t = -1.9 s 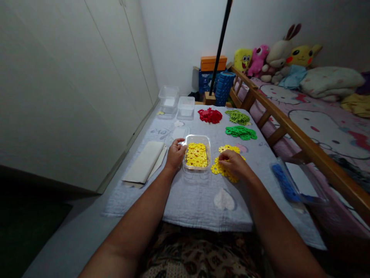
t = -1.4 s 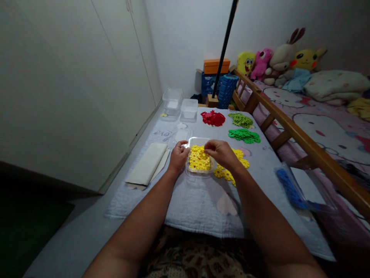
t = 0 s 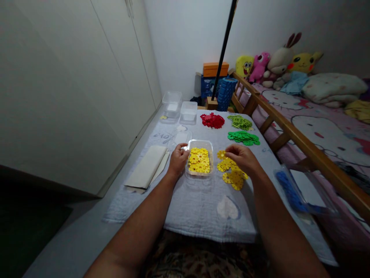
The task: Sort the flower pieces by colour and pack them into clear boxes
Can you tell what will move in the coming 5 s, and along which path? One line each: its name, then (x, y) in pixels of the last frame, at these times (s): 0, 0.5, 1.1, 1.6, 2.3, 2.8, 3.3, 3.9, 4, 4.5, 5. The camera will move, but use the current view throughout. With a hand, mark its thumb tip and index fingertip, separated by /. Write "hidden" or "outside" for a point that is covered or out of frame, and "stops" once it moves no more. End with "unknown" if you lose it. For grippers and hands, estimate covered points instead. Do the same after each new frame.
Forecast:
yellow flower piece: (221, 154) (195, 151) hidden hidden hidden hidden hidden hidden hidden hidden hidden
yellow flower piece: hidden hidden hidden hidden (226, 157) (202, 151) hidden hidden hidden hidden hidden
yellow flower piece: hidden hidden hidden hidden hidden hidden hidden (223, 167) (223, 163) (202, 153) hidden
right hand: (224, 155)/(224, 155) (199, 148)/(196, 148) (224, 157)/(222, 155) (223, 167)/(221, 163) (228, 161)/(228, 162) (206, 147)/(202, 148) (222, 151)/(218, 149) (226, 165)/(223, 165) (226, 160)/(224, 162) (208, 155)/(204, 157) (229, 156)/(226, 154)

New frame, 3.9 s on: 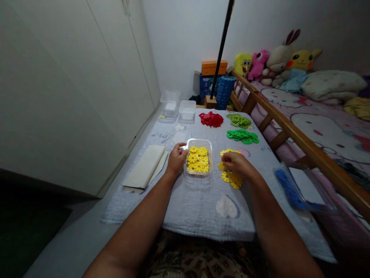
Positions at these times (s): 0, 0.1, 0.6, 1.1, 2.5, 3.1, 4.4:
yellow flower piece: (222, 165) (222, 161) (201, 152) hidden hidden hidden hidden
yellow flower piece: hidden hidden hidden hidden hidden (224, 153) (201, 152)
right hand: (225, 163)/(222, 163) (225, 159)/(223, 160) (207, 154)/(202, 155) (229, 155)/(225, 153) (205, 143)/(203, 146) (227, 147)/(226, 147) (202, 147)/(201, 149)

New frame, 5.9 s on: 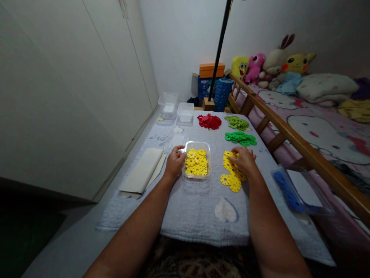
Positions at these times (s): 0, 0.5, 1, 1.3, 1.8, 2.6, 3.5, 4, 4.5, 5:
yellow flower piece: (234, 156) (201, 160) hidden hidden hidden hidden hidden hidden hidden hidden
yellow flower piece: hidden hidden hidden hidden (234, 163) (192, 155) hidden hidden hidden hidden
yellow flower piece: hidden hidden hidden hidden hidden hidden hidden (225, 165) (217, 155) hidden
right hand: (230, 157)/(231, 153) (196, 166)/(197, 160) (206, 155)/(206, 153) (236, 155)/(235, 154) (233, 166)/(234, 163) (197, 156)/(192, 154) (229, 166)/(228, 161) (228, 162)/(229, 164) (220, 153)/(222, 153) (200, 162)/(196, 161)

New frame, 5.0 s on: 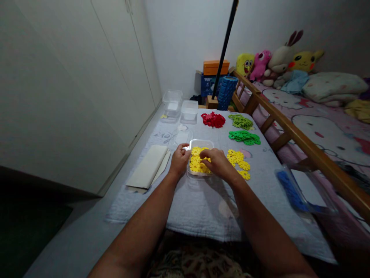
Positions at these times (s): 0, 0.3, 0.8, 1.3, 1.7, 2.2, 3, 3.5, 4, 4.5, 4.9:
yellow flower piece: hidden hidden (232, 162) (212, 164) hidden hidden hidden hidden hidden hidden hidden
yellow flower piece: hidden hidden hidden hidden hidden hidden hidden hidden (224, 145) (205, 150) hidden
right hand: (205, 160)/(200, 158) (232, 155)/(229, 154) (232, 165)/(230, 161) (216, 159)/(214, 161) (219, 159)/(214, 158) (231, 178)/(228, 172) (224, 168)/(226, 154) (233, 152)/(234, 150) (225, 144)/(222, 144) (209, 146)/(206, 147) (235, 153)/(233, 152)

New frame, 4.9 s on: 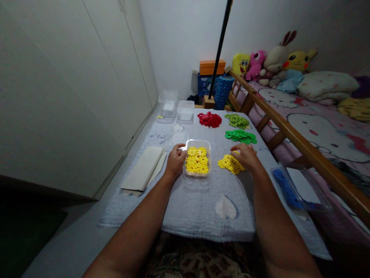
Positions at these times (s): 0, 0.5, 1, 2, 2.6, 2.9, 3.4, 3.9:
yellow flower piece: hidden (227, 162) (202, 149) hidden hidden hidden hidden hidden
yellow flower piece: hidden hidden hidden (225, 161) (203, 153) hidden hidden hidden
yellow flower piece: hidden hidden hidden hidden hidden hidden (227, 161) (203, 154)
right hand: (231, 153)/(229, 151) (226, 161)/(224, 161) (205, 146)/(202, 145) (224, 165)/(222, 161) (207, 153)/(205, 152) (204, 151)/(200, 148) (221, 161)/(219, 159) (201, 161)/(200, 164)

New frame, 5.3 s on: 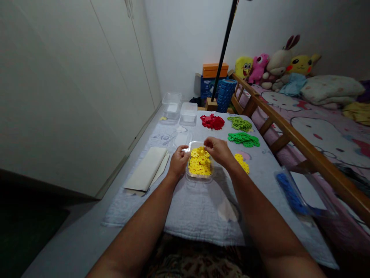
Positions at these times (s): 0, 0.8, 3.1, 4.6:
right hand: (205, 148)/(204, 147) (237, 158)/(235, 156) unknown

